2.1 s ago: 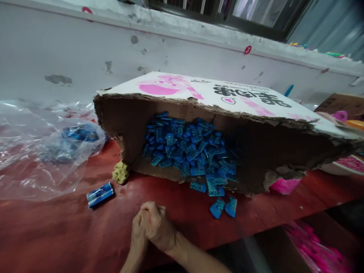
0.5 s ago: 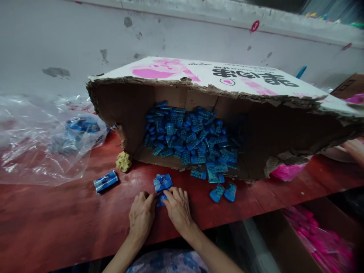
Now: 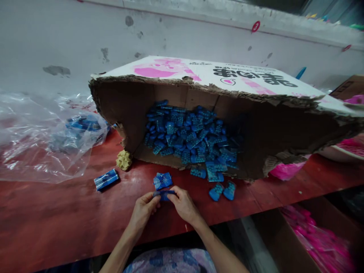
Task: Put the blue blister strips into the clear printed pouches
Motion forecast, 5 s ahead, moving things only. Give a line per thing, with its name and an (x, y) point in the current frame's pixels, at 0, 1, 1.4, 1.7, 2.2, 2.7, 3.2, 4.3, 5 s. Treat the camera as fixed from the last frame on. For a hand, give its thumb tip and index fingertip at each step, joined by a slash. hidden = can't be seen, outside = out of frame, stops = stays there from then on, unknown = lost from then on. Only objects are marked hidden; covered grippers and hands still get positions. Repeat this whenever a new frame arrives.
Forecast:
blue printed pouch: (164, 195) (164, 203) (166, 208) (160, 209) (160, 206) (161, 206) (162, 207) (161, 215) (164, 215)
blue blister strip: (216, 192) (216, 192) (202, 192) (176, 201) (178, 206) (176, 208) (172, 208) (163, 217) (166, 217)
left hand: (162, 196)/(160, 199) (163, 201)/(161, 208) (161, 202)/(160, 214) (154, 203)/(156, 215) (151, 201)/(157, 214) (157, 200)/(159, 206) (160, 204)/(157, 198) (164, 212)/(170, 205) (166, 211)/(172, 207)
right hand: (169, 193)/(166, 196) (183, 199)/(181, 205) (199, 201)/(196, 194) (179, 204)/(179, 193) (178, 205)/(176, 200) (175, 207)/(174, 201) (173, 211)/(172, 202) (171, 226)/(170, 194) (170, 231)/(167, 198)

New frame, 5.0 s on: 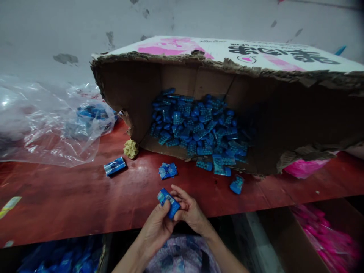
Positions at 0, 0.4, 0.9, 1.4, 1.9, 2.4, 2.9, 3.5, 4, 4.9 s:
blue printed pouch: (168, 203) (79, 243) hidden hidden hidden hidden hidden hidden hidden hidden
blue blister strip: (170, 206) (78, 245) hidden hidden hidden hidden hidden hidden hidden hidden
blue printed pouch: hidden hidden (159, 173) (156, 180) (164, 191) (174, 189) (169, 189) (169, 188) (169, 189) (165, 188)
blue blister strip: (204, 165) (204, 165) (204, 165) (204, 165) (204, 165) (202, 164) (189, 181) (187, 187) (185, 191) (184, 192)
left hand: (170, 199)/(176, 196) (104, 237)/(105, 226) (150, 178)/(154, 168) unknown
right hand: (173, 218)/(171, 187) (176, 181)/(168, 172) (167, 178)/(163, 177) (164, 186)/(160, 186) (170, 186)/(169, 192) (201, 170)/(199, 162) (189, 185)/(188, 176) (188, 193)/(186, 180) (188, 196)/(183, 186) (184, 199)/(181, 185)

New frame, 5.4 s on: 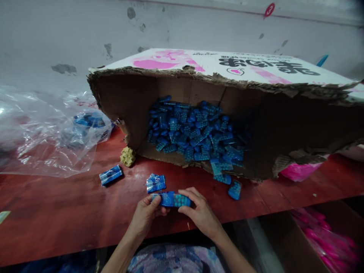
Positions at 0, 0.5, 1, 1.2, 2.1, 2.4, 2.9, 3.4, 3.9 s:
blue printed pouch: (164, 199) (159, 199) (168, 206) (169, 209) (82, 203) stops
blue blister strip: (180, 200) (170, 207) (171, 212) (171, 213) (83, 203) stops
blue printed pouch: hidden hidden hidden hidden hidden hidden (154, 184) (151, 189) (159, 189)
left hand: (162, 196)/(163, 201) (164, 198)/(164, 195) (169, 210)/(176, 200) (169, 212)/(175, 205) (109, 202)/(92, 192) (152, 195)/(150, 191) (153, 195)/(151, 194) (158, 192)/(156, 195) (166, 192)/(164, 192)
right hand: (181, 209)/(177, 193) (172, 211)/(167, 195) (171, 236)/(173, 185) (173, 236)/(171, 186) (164, 184)/(162, 185) (163, 184)/(162, 185) (161, 183)/(161, 183) (164, 190)/(160, 192) (168, 189)/(166, 193)

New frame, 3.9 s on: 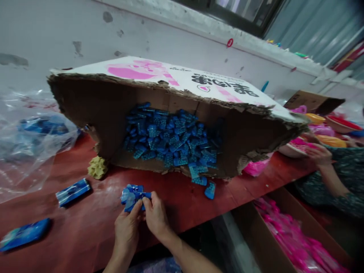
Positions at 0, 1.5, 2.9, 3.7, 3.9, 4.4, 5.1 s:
blue printed pouch: (136, 200) (145, 210) (138, 213) (134, 212) (141, 218) (143, 218) (42, 223)
blue blister strip: (210, 190) (162, 217) (156, 221) (143, 223) (142, 223) (145, 221) (44, 223)
left hand: (144, 202)/(142, 203) (139, 209)/(142, 216) (131, 210)/(133, 211) (136, 212)/(140, 206) (140, 220)/(149, 208) (144, 220)/(149, 217) (81, 227)/(89, 219)
right hand: (146, 199)/(144, 203) (166, 214)/(163, 206) (157, 220)/(153, 210) (146, 228)/(145, 206) (150, 238)/(148, 197) (152, 229)/(144, 203) (139, 197)/(137, 196)

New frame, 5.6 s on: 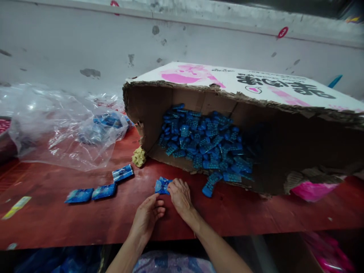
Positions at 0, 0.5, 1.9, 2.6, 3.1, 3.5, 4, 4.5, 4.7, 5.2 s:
blue printed pouch: (163, 186) (162, 197) (169, 197) (167, 197) (166, 197) (166, 198) (166, 198) (163, 199) stops
blue blister strip: (214, 178) (214, 178) (199, 186) (186, 199) (185, 201) (182, 201) (183, 202) (183, 202) (181, 203) (185, 203)
left hand: (158, 199)/(159, 196) (167, 197)/(165, 200) (166, 197)/(168, 203) (163, 196)/(167, 201) (164, 195)/(167, 201) (164, 194)/(166, 201) (164, 193)/(166, 201) (161, 195)/(164, 201) (163, 197)/(165, 202) (162, 198)/(162, 199)
right hand: (171, 187)/(169, 189) (172, 199)/(170, 198) (205, 183)/(200, 182) (192, 194)/(186, 193) (190, 197)/(185, 196) (188, 200)/(181, 198) (189, 198)/(183, 197) (189, 197)/(184, 196) (187, 198)/(183, 196) (191, 198)/(187, 197)

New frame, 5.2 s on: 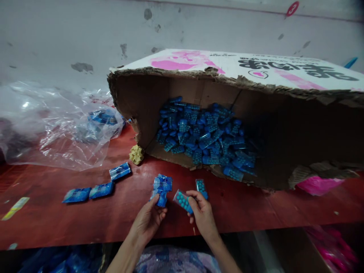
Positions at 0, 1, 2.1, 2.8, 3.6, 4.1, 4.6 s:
blue printed pouch: (160, 199) (163, 200) (169, 206) (140, 196) (97, 191) stops
blue blister strip: (184, 202) (177, 207) (171, 211) (141, 198) (98, 193) stops
blue printed pouch: hidden hidden hidden hidden (161, 183) (162, 191) (168, 195)
left hand: (161, 196)/(161, 197) (162, 197)/(163, 202) (170, 206)/(177, 201) (134, 195)/(143, 191) (124, 186)/(125, 183) (165, 196)/(164, 200) (172, 197)/(171, 199)
right hand: (190, 196)/(186, 195) (181, 204)/(176, 201) (174, 226)/(173, 192) (169, 208)/(167, 193) (173, 183)/(169, 185) (173, 193)/(171, 190) (175, 191)/(174, 201)

